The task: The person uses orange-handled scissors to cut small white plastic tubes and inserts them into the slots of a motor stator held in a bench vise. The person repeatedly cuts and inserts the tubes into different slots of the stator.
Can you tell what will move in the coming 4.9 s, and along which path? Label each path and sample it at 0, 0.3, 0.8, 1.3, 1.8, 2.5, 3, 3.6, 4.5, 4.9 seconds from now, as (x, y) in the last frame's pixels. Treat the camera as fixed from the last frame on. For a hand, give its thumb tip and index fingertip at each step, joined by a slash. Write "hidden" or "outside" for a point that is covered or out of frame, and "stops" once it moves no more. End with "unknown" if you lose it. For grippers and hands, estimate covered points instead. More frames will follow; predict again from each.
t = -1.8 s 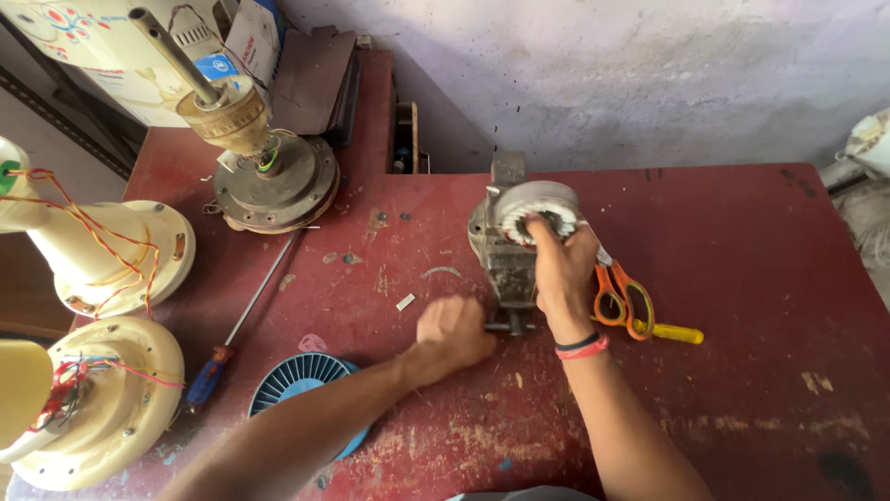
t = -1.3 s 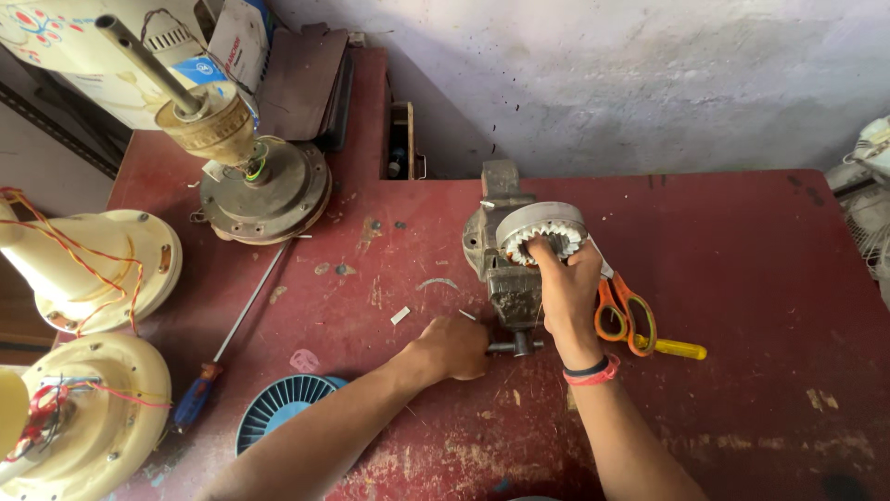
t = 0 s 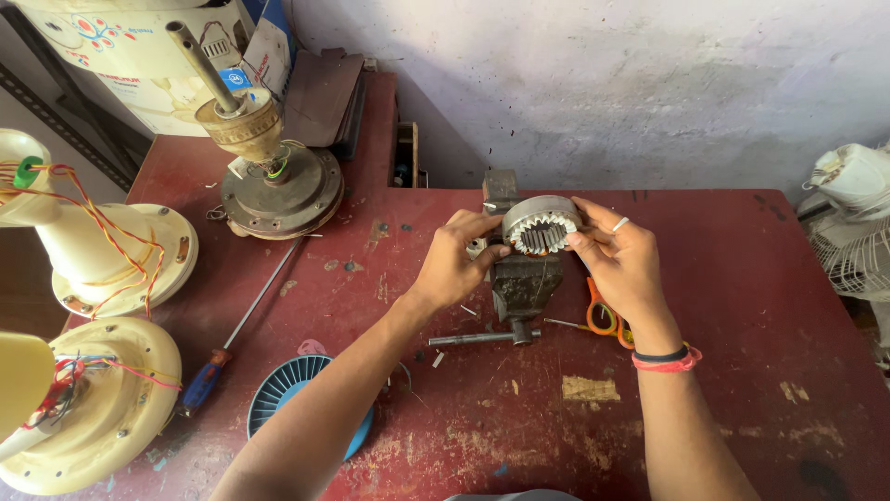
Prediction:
left hand: (508, 251)/(504, 217) (504, 242)/(503, 207) (497, 247)/(500, 212) (494, 241)/(498, 208) (490, 255)/(498, 210) (493, 247)/(496, 214) (490, 255)/(494, 211) stops
right hand: (571, 236)/(576, 200) (571, 236)/(579, 200) (564, 242)/(571, 207) (553, 248)/(558, 218) (552, 247)/(556, 217) (554, 251)/(558, 217) (552, 247)/(557, 211) (499, 342)/(501, 327) (449, 332)/(450, 317) (459, 324)/(466, 310)

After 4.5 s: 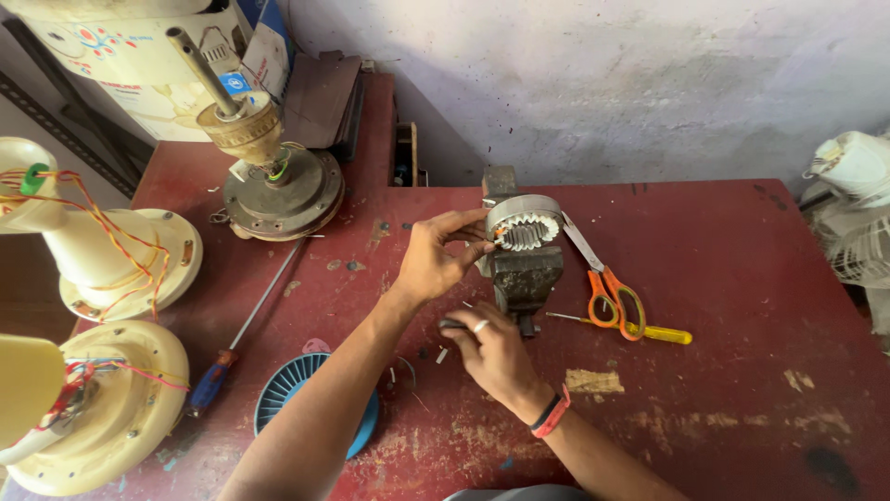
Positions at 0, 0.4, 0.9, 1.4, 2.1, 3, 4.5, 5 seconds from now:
steel vise handle rod: (480, 326) (485, 321) (485, 320) (486, 320) (486, 323) (489, 337) (535, 309) (535, 308)
left hand: (488, 249)/(490, 211) (487, 248)/(489, 204) (547, 234)/(539, 203) (560, 204)/(552, 198) (562, 210)/(565, 208) (555, 212)/(561, 208) (547, 203)/(558, 203) (551, 211)/(559, 208)
right hand: (452, 330)/(452, 314) (462, 321)/(469, 306) (460, 323)/(461, 303) (460, 324)/(460, 304) (460, 328)/(456, 311) (450, 370)/(448, 350) (542, 292)/(551, 282) (542, 293)/(551, 284)

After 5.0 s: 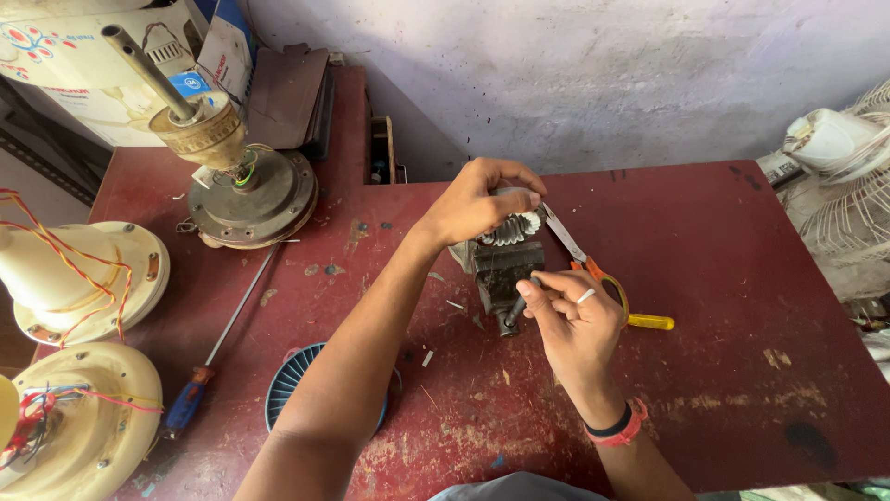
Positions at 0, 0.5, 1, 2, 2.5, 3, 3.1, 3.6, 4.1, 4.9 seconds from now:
steel vise handle rod: (519, 305) (520, 303) (518, 310) (522, 305) (549, 305) (557, 314) (540, 315) (463, 333) (458, 331) (459, 322)
right hand: (526, 288)/(534, 277) (526, 285)/(536, 277) (524, 293)/(532, 285) (532, 284)/(539, 279) (590, 282)/(586, 276) (606, 296)/(606, 299) (593, 299)/(591, 301) (512, 327)/(518, 326) (413, 351)/(414, 333) (423, 322)/(426, 314)

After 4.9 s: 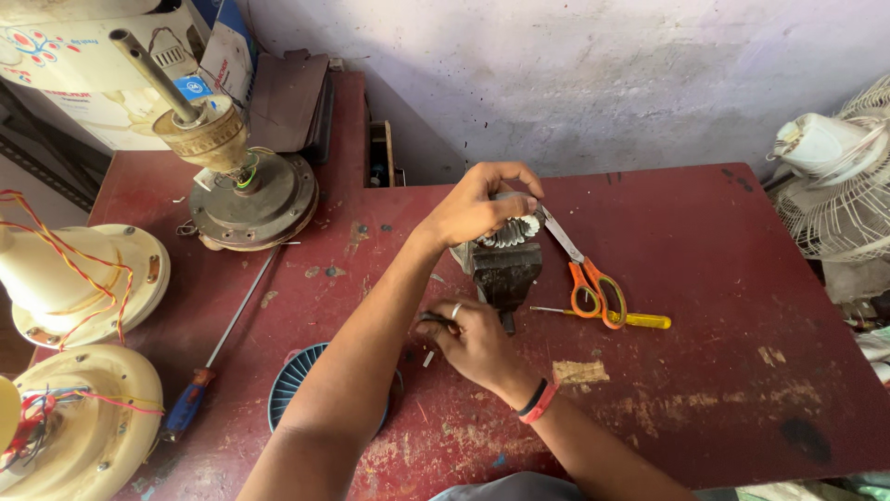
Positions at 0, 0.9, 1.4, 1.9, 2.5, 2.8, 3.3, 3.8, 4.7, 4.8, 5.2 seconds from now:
steel vise handle rod: (459, 323) (457, 332) (461, 330) (460, 328) (460, 328) (459, 325) (481, 311) (483, 313) (533, 307) stops
right hand: (423, 323)/(426, 315) (420, 345)/(417, 338) (416, 342)/(420, 336) (411, 338)/(411, 327) (410, 339)/(413, 328) (412, 334)/(411, 324) (460, 308)/(463, 315) (470, 306)/(513, 282) (531, 281)/(560, 279) (539, 280)/(563, 280) (536, 278)/(559, 273)

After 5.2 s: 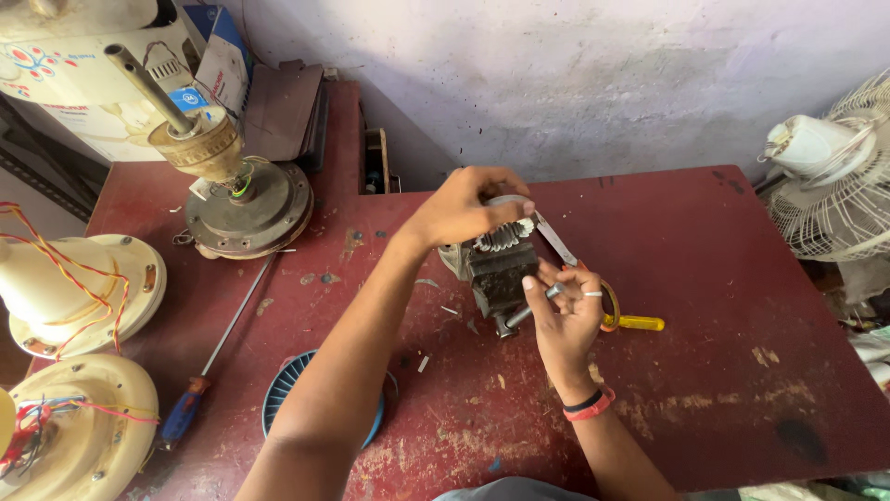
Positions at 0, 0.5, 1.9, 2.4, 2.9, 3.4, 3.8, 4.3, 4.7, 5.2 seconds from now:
left hand: (528, 210)/(524, 199) (444, 241)/(445, 168) (501, 312)/(472, 202) (502, 309)/(474, 204) (496, 305)/(482, 203) (498, 307)/(477, 204) (505, 301)/(482, 204) (506, 305)/(480, 212) (480, 287)/(474, 207) (414, 278)/(410, 258)
right hand: (531, 282)/(553, 276) (530, 316)/(564, 289) (534, 295)/(531, 281) (547, 283)/(548, 270) (548, 311)/(558, 305) (547, 318)/(560, 323) (532, 313)/(547, 312) (523, 335)/(559, 322) (519, 333)/(546, 323) (554, 297)/(553, 276)

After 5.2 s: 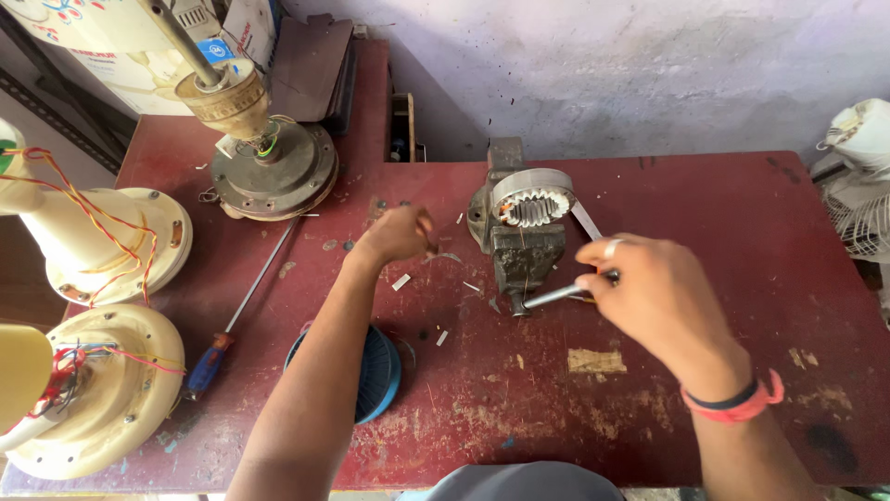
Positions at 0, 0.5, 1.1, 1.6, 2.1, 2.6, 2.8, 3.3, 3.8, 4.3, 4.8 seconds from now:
steel vise handle rod: (565, 292) (538, 302) (530, 305) stops
orange-handled scissors: (594, 235) (594, 235) (594, 235) (610, 252) (666, 228) (596, 191) (567, 177) (559, 180) (514, 199) (529, 189) (517, 198)
small white plastic tube piece: (400, 281) (400, 281) (401, 285) (452, 222) (466, 193) (504, 223) (506, 222) (512, 221) (497, 221) (496, 216) (476, 190)
left hand: (435, 251)/(431, 230) (427, 283)/(423, 254) (403, 286)/(408, 262) (441, 220)/(443, 178) (446, 195)/(437, 159) (476, 227)/(469, 187) (491, 236)/(485, 196) (507, 232)/(511, 223) (501, 233)/(509, 226) (501, 226)/(504, 222) (477, 197)/(481, 195)
right hand: (581, 280)/(582, 258) (552, 294)/(555, 284) (622, 280)/(620, 276) (603, 292)/(617, 272) (622, 277)/(643, 242) (524, 255)/(552, 216) (517, 235)/(544, 199) (521, 233)/(551, 194) (510, 234)/(538, 195) (514, 233)/(553, 188) (502, 255)/(531, 207)

